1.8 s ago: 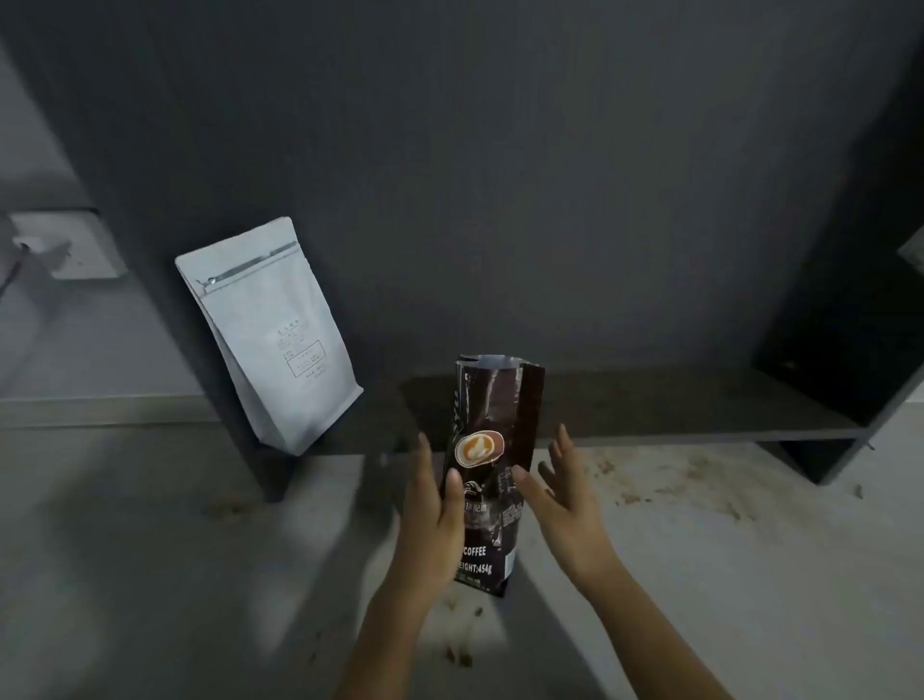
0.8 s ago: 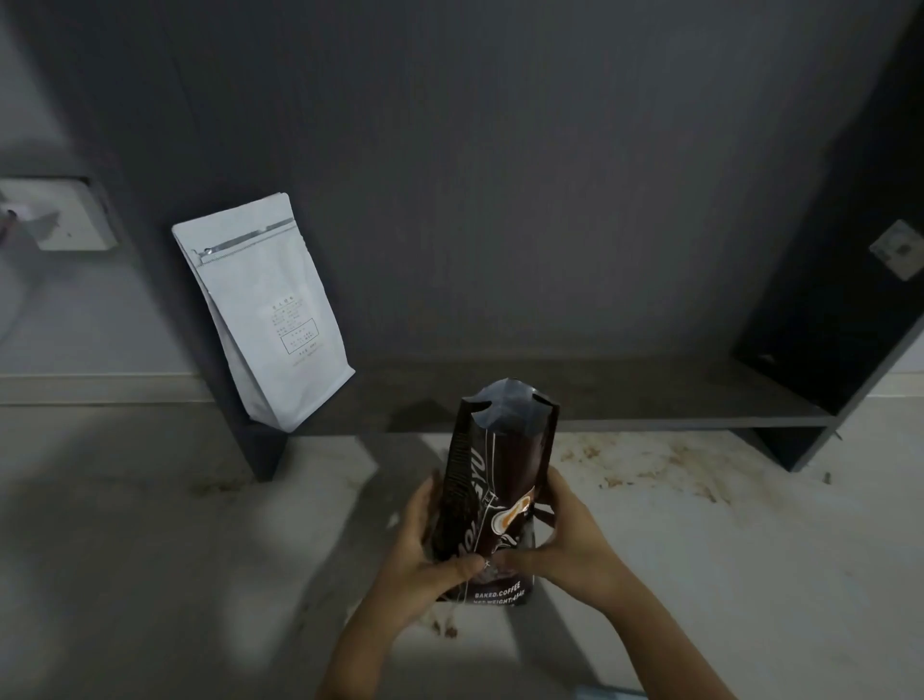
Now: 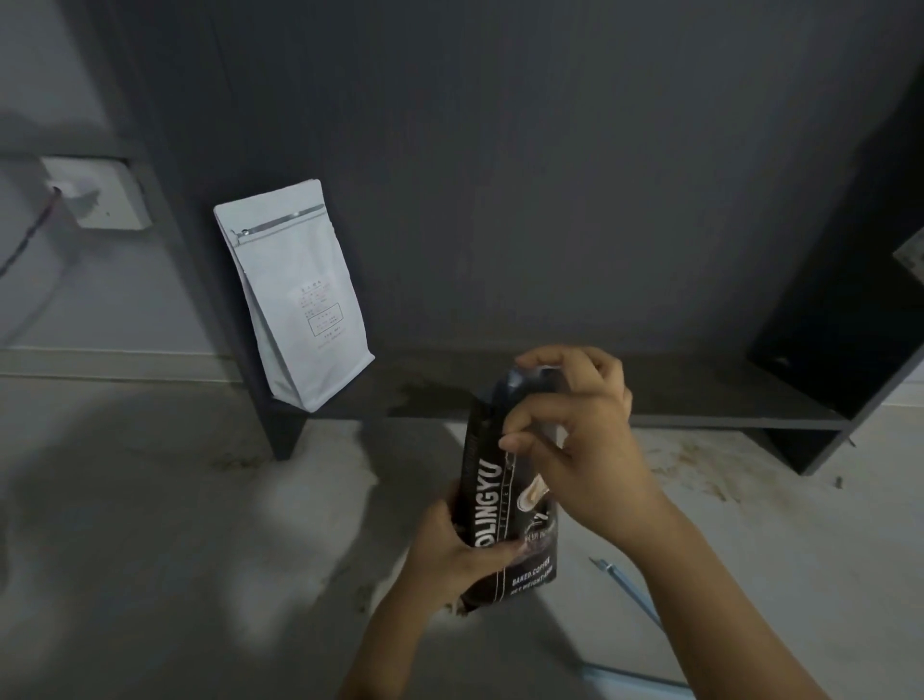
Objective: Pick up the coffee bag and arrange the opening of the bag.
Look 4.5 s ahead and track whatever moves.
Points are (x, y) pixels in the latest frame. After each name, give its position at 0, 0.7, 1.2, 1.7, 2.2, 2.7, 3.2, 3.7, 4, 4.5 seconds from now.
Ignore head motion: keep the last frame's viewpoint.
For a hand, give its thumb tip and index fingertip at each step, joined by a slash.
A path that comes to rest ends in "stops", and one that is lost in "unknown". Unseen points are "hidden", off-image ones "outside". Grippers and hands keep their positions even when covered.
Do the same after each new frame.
dark brown coffee bag: (510, 498) (522, 505) (523, 533) (516, 519) (520, 515) (515, 542) stops
left hand: (529, 550)/(497, 488) (522, 507)/(504, 472) (522, 482)/(520, 465) (482, 449)/(498, 441) (468, 437)/(487, 449) (463, 494)/(490, 496) (487, 506)/(466, 457) (502, 482)/(500, 490) (492, 480)/(495, 492) (479, 482)/(496, 474)
right hand: (499, 437)/(507, 442) (526, 524)/(538, 481) (539, 485)/(540, 469) (562, 449)/(546, 444) (588, 438)/(562, 436) (591, 474)/(570, 479) (550, 511)/(556, 450) (550, 497)/(561, 503) (519, 482)/(519, 467) (542, 481)/(540, 478)

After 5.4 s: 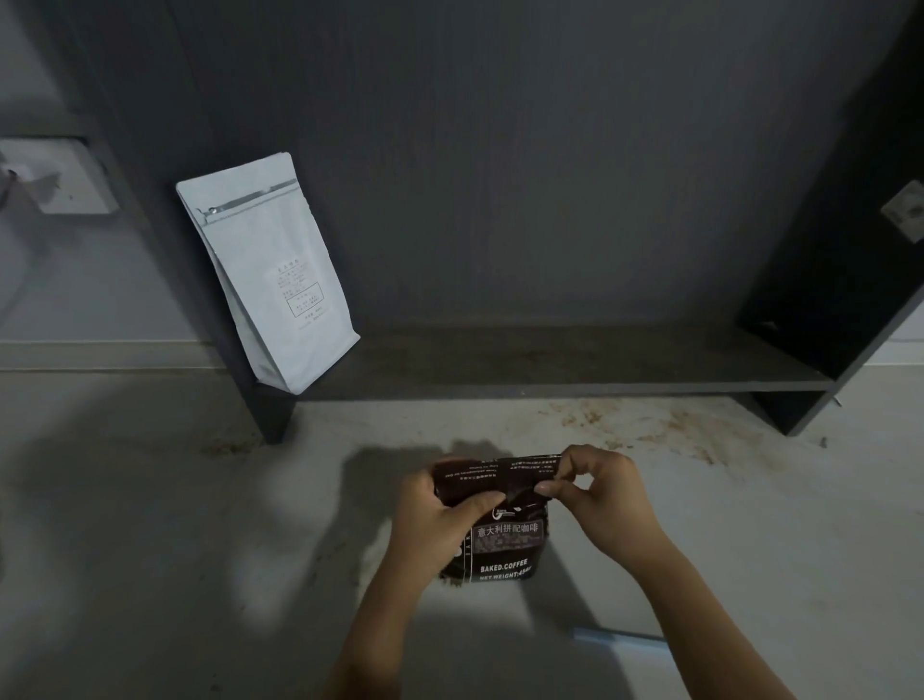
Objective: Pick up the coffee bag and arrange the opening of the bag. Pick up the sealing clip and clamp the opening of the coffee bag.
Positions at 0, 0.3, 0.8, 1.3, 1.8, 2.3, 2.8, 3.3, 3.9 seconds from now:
light blue sealing clip: (624, 638) (624, 638) (632, 611) (600, 563) (635, 441) (569, 451) (537, 486) (499, 481) (487, 478)
left hand: (500, 498)/(489, 472) (496, 495)/(484, 482) (497, 496)/(487, 491) (498, 497)/(487, 492) (500, 496)/(492, 480) (497, 495)/(491, 484) (496, 497)/(487, 478) (499, 494)/(493, 478) (507, 487)/(496, 472)
right hand: (538, 485)/(558, 494) (583, 527)/(578, 494) (646, 648)/(643, 620) (620, 595)/(613, 562) (635, 476)/(634, 469) (595, 463)/(589, 456) (573, 492)/(570, 473) (556, 487)/(555, 478) (526, 479)/(543, 476)

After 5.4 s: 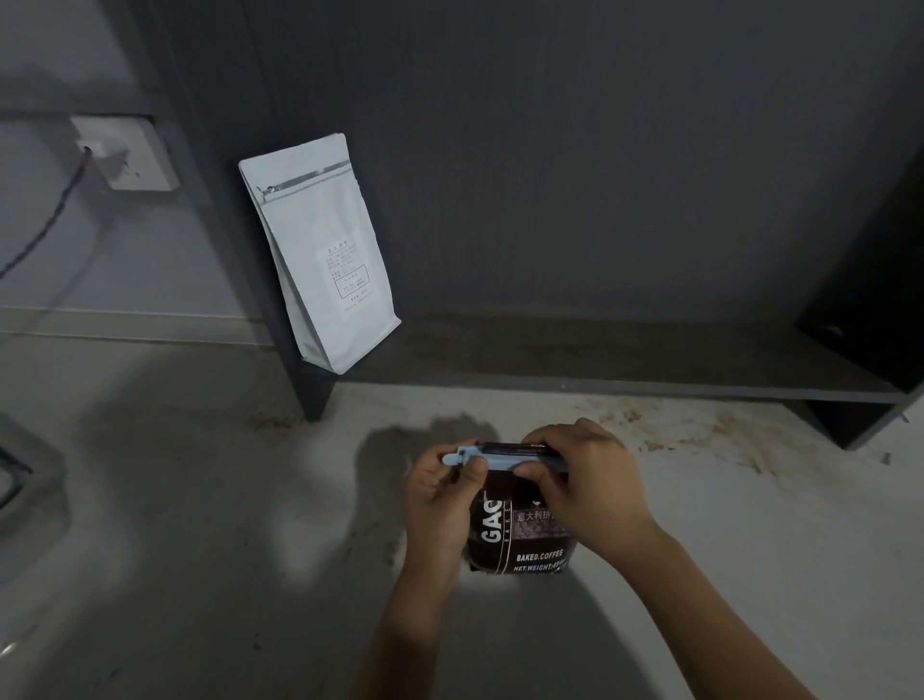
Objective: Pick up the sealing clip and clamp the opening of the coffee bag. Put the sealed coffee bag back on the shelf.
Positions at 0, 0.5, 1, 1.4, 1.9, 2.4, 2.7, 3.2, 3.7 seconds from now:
dark brown coffee bag: (517, 512) (517, 512) (531, 510) (530, 510) (532, 498) (458, 296) (428, 296) (405, 287) (395, 289)
light blue sealing clip: (508, 459) (508, 461) (531, 462) (526, 460) (531, 453) (440, 255) (412, 253) (377, 240) (354, 239)
left hand: (481, 461)/(479, 450) (479, 461)/(478, 454) (491, 471)/(485, 447) (489, 471)/(495, 461) (515, 546)/(492, 472) (476, 347)/(434, 309) (447, 334)/(414, 315) (422, 329)/(407, 301) (415, 328)/(412, 330)
right hand: (518, 463)/(524, 450) (515, 462)/(523, 447) (579, 489)/(577, 484) (555, 524)/(562, 472) (551, 547)/(554, 480) (505, 351)/(534, 290) (438, 382)/(470, 312) (431, 352)/(454, 292) (433, 369)/(442, 304)

